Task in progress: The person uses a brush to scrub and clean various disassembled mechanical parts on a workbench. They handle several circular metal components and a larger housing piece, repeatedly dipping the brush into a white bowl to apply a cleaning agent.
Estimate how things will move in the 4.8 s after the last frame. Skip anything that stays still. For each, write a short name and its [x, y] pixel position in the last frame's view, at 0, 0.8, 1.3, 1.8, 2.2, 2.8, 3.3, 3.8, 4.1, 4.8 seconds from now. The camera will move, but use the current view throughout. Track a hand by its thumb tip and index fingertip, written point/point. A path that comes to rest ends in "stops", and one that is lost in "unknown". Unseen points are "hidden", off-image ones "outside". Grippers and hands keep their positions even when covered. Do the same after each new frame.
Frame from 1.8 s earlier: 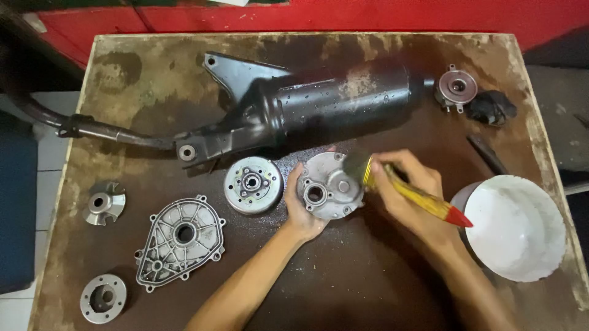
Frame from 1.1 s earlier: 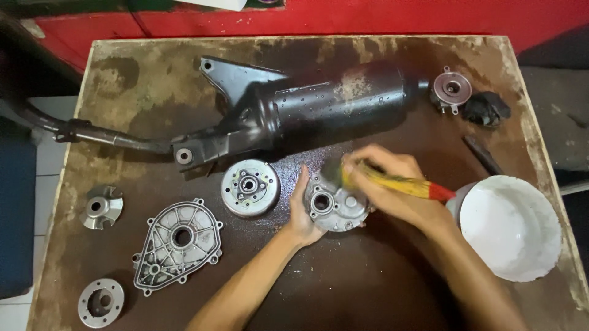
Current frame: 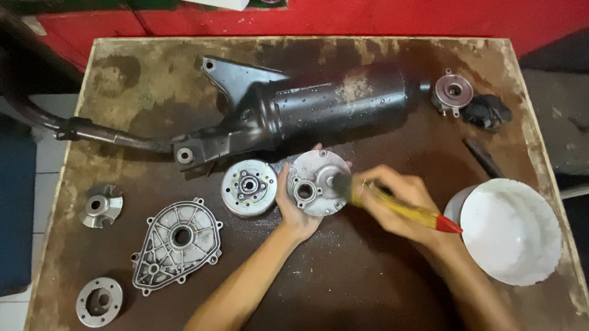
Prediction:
yellow paintbrush with red tip: [396, 207] [394, 211] [396, 204] [397, 203] [396, 209] [401, 202] [406, 197] [396, 200] [390, 203] [390, 209]
round silver gear cover with offset hole: [319, 183] [314, 179] [315, 178] [316, 180] [318, 181] [337, 198] [342, 202] [325, 184] [315, 179] [317, 180]
left hand: [284, 162]/[323, 144] [279, 161]/[314, 141] [279, 160]/[316, 142] [281, 162]/[317, 143] [283, 162]/[322, 145] [307, 162]/[358, 166] [306, 168]/[350, 172] [289, 165]/[324, 157] [281, 161]/[317, 143] [283, 163]/[318, 142]
right hand: [359, 191]/[357, 183] [358, 199]/[355, 190] [362, 184]/[361, 172] [365, 184]/[362, 176] [357, 199]/[352, 193] [363, 191]/[358, 179] [370, 180]/[365, 166] [363, 188]/[356, 176] [355, 189]/[350, 179] [353, 204]/[343, 197]

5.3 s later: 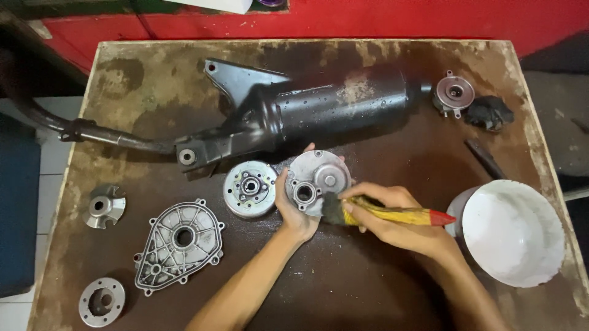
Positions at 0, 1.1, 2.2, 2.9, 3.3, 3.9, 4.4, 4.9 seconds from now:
yellow paintbrush with red tip: [388, 214] [391, 211] [404, 200] [402, 210] [410, 203] [395, 217] [400, 211] [393, 212]
round silver gear cover with offset hole: [318, 183] [323, 181] [325, 177] [327, 179] [324, 180] [321, 179] [327, 182] [341, 191]
left hand: [283, 167]/[316, 144] [287, 168]/[313, 145] [284, 168]/[310, 147] [290, 169]/[311, 148] [290, 169]/[317, 145] [288, 172]/[308, 149] [291, 168]/[320, 148] [305, 174]/[338, 156]
right hand: [349, 209]/[340, 201] [352, 206]/[341, 197] [369, 179]/[363, 167] [360, 201]/[350, 192] [376, 186]/[370, 169] [358, 213]/[347, 199] [360, 197]/[355, 180] [356, 203]/[348, 181]

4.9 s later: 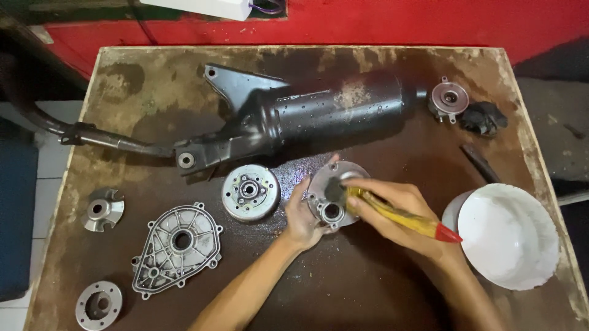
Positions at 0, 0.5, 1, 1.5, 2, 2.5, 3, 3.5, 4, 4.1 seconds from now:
yellow paintbrush with red tip: [390, 213] [388, 209] [387, 212] [391, 212] [389, 219] [392, 215] [393, 207] [394, 204] [422, 239] [415, 250]
round silver gear cover with offset hole: [339, 193] [338, 202] [334, 205] [328, 195] [316, 186] [315, 186] [320, 188] [328, 193] [322, 191] [323, 193]
left hand: [303, 177]/[336, 159] [311, 175]/[342, 157] [314, 175]/[348, 164] [297, 170]/[333, 153] [283, 165]/[315, 144] [282, 165]/[313, 144] [287, 168]/[322, 146] [298, 173]/[340, 168] [289, 176]/[336, 174] [295, 182]/[335, 174]
right hand: [353, 205]/[345, 184] [349, 202]/[341, 182] [348, 200]/[340, 183] [352, 206]/[342, 187] [352, 212]/[343, 196] [354, 204]/[347, 186] [359, 193]/[355, 173] [361, 184]/[357, 165] [370, 232]/[359, 220] [362, 240]/[351, 226]

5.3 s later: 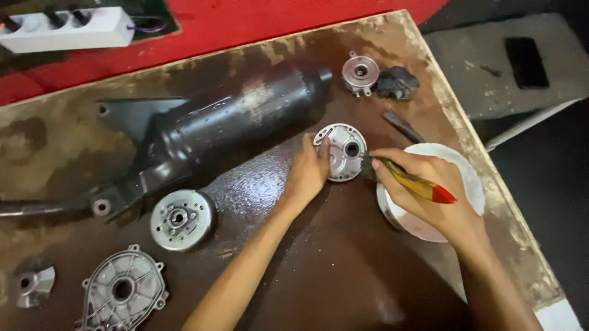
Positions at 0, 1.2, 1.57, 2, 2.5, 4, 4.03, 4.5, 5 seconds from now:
yellow paintbrush with red tip: [407, 179] [451, 202] [347, 221] [305, 205] [306, 199] [313, 203] [311, 214] [304, 205] [312, 205]
round silver gear cover with offset hole: [341, 153] [356, 152] stops
small cylindrical metal motor housing with tabs: [360, 74] [352, 113] [263, 189] [236, 186] [243, 186] [252, 184] [250, 185] [240, 185] [243, 182]
left hand: [327, 140]/[317, 138] [353, 97]/[357, 71] [237, 180]/[264, 156] [204, 181]/[228, 158] [218, 177]/[243, 157] [222, 176]/[246, 157] [221, 176]/[246, 157] [209, 175]/[233, 159] [217, 174]/[235, 166]
right hand: [377, 169]/[375, 155] [420, 195]/[416, 185] [323, 200]/[325, 186] [281, 194]/[280, 190] [284, 184]/[286, 182] [292, 185]/[291, 182] [290, 187]/[289, 184] [285, 187]/[286, 185] [295, 186]/[296, 182]

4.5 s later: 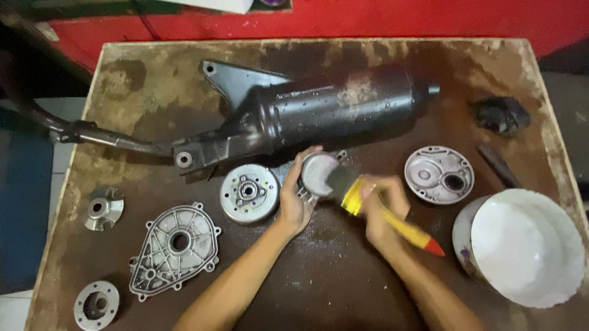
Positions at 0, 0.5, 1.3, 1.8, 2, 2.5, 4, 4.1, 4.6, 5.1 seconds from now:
yellow paintbrush with red tip: [384, 214] [388, 217] [379, 219] [380, 223] [380, 228] [384, 224] [381, 225] [388, 211] [382, 207] [369, 209]
small cylindrical metal motor housing with tabs: [319, 175] [318, 172] [319, 178] [328, 184] [327, 184] [320, 179] stops
left hand: [296, 156]/[320, 147] [300, 157]/[313, 154] [306, 158]/[329, 156] [305, 161]/[332, 159] [302, 161]/[328, 158] [294, 161]/[318, 154] [297, 161]/[323, 156] [295, 163]/[321, 156] [294, 159]/[317, 152] [290, 161]/[315, 153]
right hand: [369, 191]/[369, 188] [375, 192]/[375, 188] [365, 189]/[365, 185] [362, 191]/[361, 187] [363, 194]/[363, 195] [366, 194]/[365, 193] [359, 200]/[358, 196] [366, 194]/[364, 189] [366, 188]/[372, 182] [347, 206]/[349, 181]

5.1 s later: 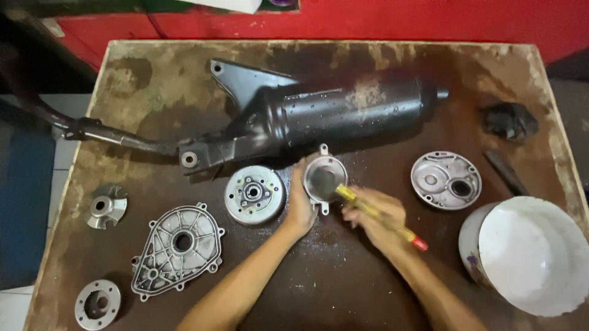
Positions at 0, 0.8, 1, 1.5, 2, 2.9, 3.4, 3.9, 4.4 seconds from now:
yellow paintbrush with red tip: [373, 211] [384, 215] [392, 210] [385, 224] [385, 224] [384, 224] [390, 219] [392, 210] [393, 215]
small cylindrical metal motor housing with tabs: [325, 179] [327, 182] [325, 181] [321, 181] [322, 178] [323, 178] [326, 179] [335, 188] [341, 187]
left hand: [294, 162]/[319, 154] [302, 162]/[326, 155] [302, 162]/[325, 155] [298, 161]/[321, 153] [294, 162]/[319, 154] [296, 161]/[319, 153] [300, 160]/[323, 152] [310, 163]/[337, 160] [334, 175]/[344, 166]
right hand: [350, 208]/[354, 183] [372, 199]/[369, 184] [376, 198]/[375, 188] [369, 197]/[371, 196] [367, 196]/[365, 194] [370, 199]/[369, 197] [379, 194]/[378, 193] [384, 187]/[382, 186] [374, 191]/[373, 190]

